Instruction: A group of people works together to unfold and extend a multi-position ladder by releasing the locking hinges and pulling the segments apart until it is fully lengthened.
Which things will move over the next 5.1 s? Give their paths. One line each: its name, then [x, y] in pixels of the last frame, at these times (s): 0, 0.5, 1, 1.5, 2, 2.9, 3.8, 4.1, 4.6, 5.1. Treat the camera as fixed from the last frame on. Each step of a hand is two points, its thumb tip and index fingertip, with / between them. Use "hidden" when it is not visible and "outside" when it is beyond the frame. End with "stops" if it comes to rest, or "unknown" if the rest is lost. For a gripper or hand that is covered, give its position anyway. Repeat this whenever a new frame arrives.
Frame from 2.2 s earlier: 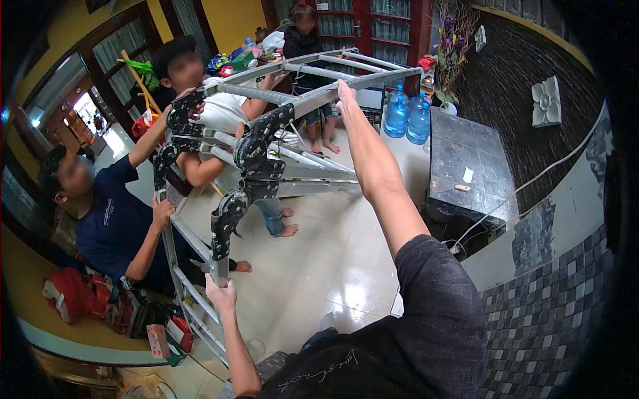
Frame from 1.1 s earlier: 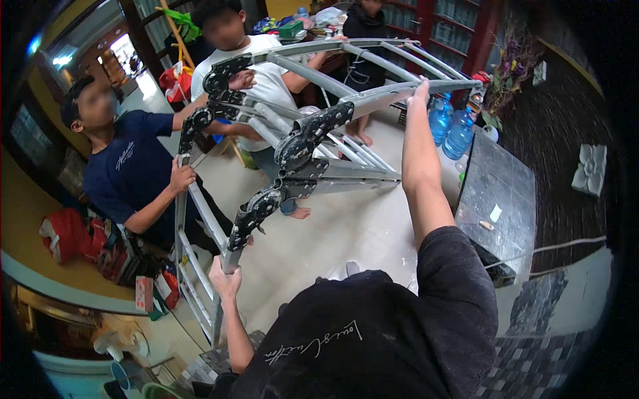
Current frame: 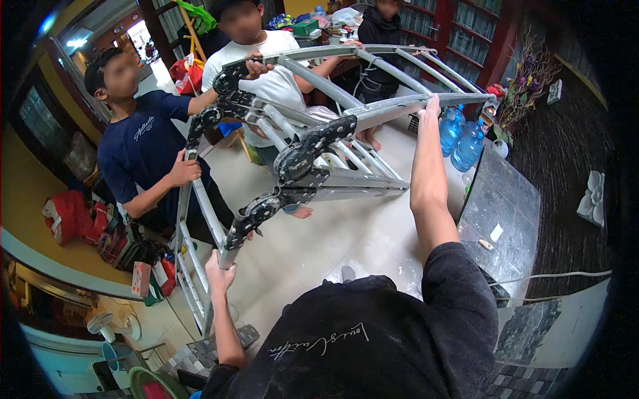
left hand: [232, 262]/[224, 257] [233, 263]/[225, 257] [233, 262]/[226, 255] [235, 260]/[228, 254] [238, 257]/[230, 248] [239, 255]/[232, 246] [239, 255]/[231, 246] [242, 256]/[233, 243] [241, 256]/[232, 246] [256, 205]/[243, 190]
right hand: [434, 91]/[429, 96] [435, 95]/[429, 99] [424, 98]/[420, 104] [316, 175]/[334, 150] [316, 165]/[334, 145] [350, 133]/[333, 156] [333, 123]/[333, 141] [338, 122]/[337, 137] [339, 120]/[337, 135] [334, 124]/[334, 142]

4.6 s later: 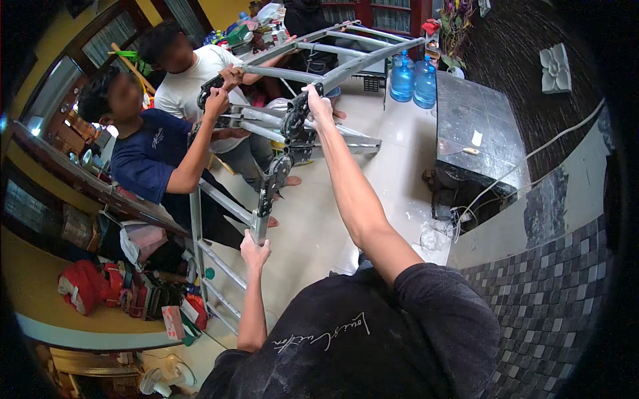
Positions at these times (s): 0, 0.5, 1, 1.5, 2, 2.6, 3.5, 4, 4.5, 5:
aluminum folding ladder with black hinges: [292, 135] [291, 132] [301, 121] [302, 115] [308, 114] [308, 121] stops
left hand: [266, 239]/[254, 234] [266, 174]/[250, 165] [298, 122]/[287, 119] [318, 112]/[298, 114] [317, 111]/[300, 117] [316, 127]/[305, 125] stops
right hand: [306, 88]/[308, 103] [304, 90]/[309, 105] [307, 105]/[310, 105] [328, 102]/[316, 107] [325, 103]/[316, 107] [320, 116]/[314, 115] [320, 116]/[315, 116] [321, 126]/[326, 109] [317, 151]/[326, 119] [317, 149]/[323, 117]

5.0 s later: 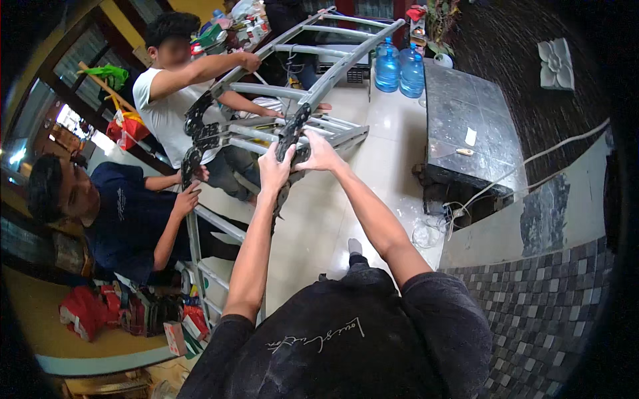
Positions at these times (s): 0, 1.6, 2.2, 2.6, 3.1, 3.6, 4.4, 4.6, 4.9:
aluminum folding ladder with black hinges: [287, 140] [287, 150] stops
left hand: [294, 147]/[283, 145] [283, 211]/[273, 212] [283, 211]/[278, 212] stops
right hand: [296, 167]/[300, 130] [304, 135]/[305, 135] [308, 134]/[304, 138] [322, 153]/[321, 154] [381, 237]/[381, 241] [390, 258]/[390, 262] [296, 171]/[307, 153] [296, 148]/[305, 145] [308, 112]/[314, 119]

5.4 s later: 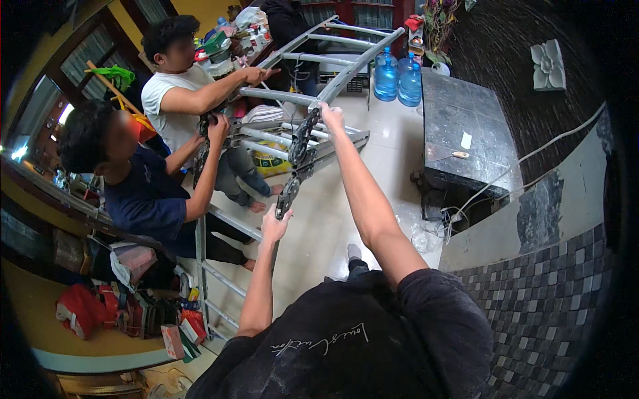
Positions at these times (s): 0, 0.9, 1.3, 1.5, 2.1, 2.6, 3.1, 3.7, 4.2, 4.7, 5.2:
right hand: [321, 103]/[326, 112] [314, 102]/[320, 111] [313, 101]/[319, 111] [313, 108]/[315, 115] [314, 119]/[308, 119] [317, 120]/[308, 121] [288, 159]/[309, 130] [288, 168]/[311, 131] [301, 178]/[311, 133] [302, 153]/[310, 128] [305, 105]/[302, 118]

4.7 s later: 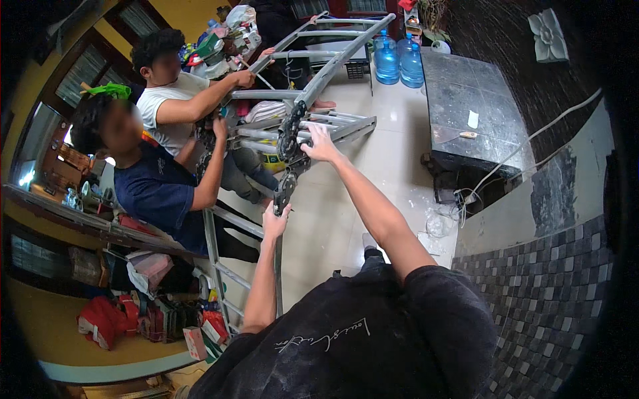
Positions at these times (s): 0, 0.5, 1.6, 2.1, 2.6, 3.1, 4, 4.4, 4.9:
aluminum folding ladder with black hinges: [287, 149] [287, 147] [288, 149] [288, 149] [290, 156] stops
right hand: [301, 148]/[307, 121] [298, 99]/[298, 112] [306, 162]/[310, 125] [303, 161]/[309, 125] [305, 165]/[305, 133] [304, 154]/[305, 134] [305, 145]/[307, 135] [306, 159]/[316, 140] [302, 166]/[308, 152]

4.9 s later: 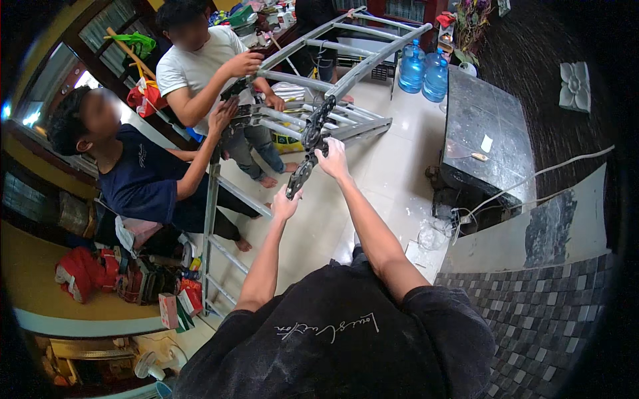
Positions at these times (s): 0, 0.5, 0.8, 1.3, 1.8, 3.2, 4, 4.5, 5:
right hand: [317, 150]/[326, 138] [325, 147]/[328, 146] [337, 124]/[339, 125] [330, 115]/[333, 112] [282, 128]/[285, 115] [270, 179]/[273, 166] [279, 174]/[282, 162] [285, 176]/[288, 165] [280, 177]/[282, 167]

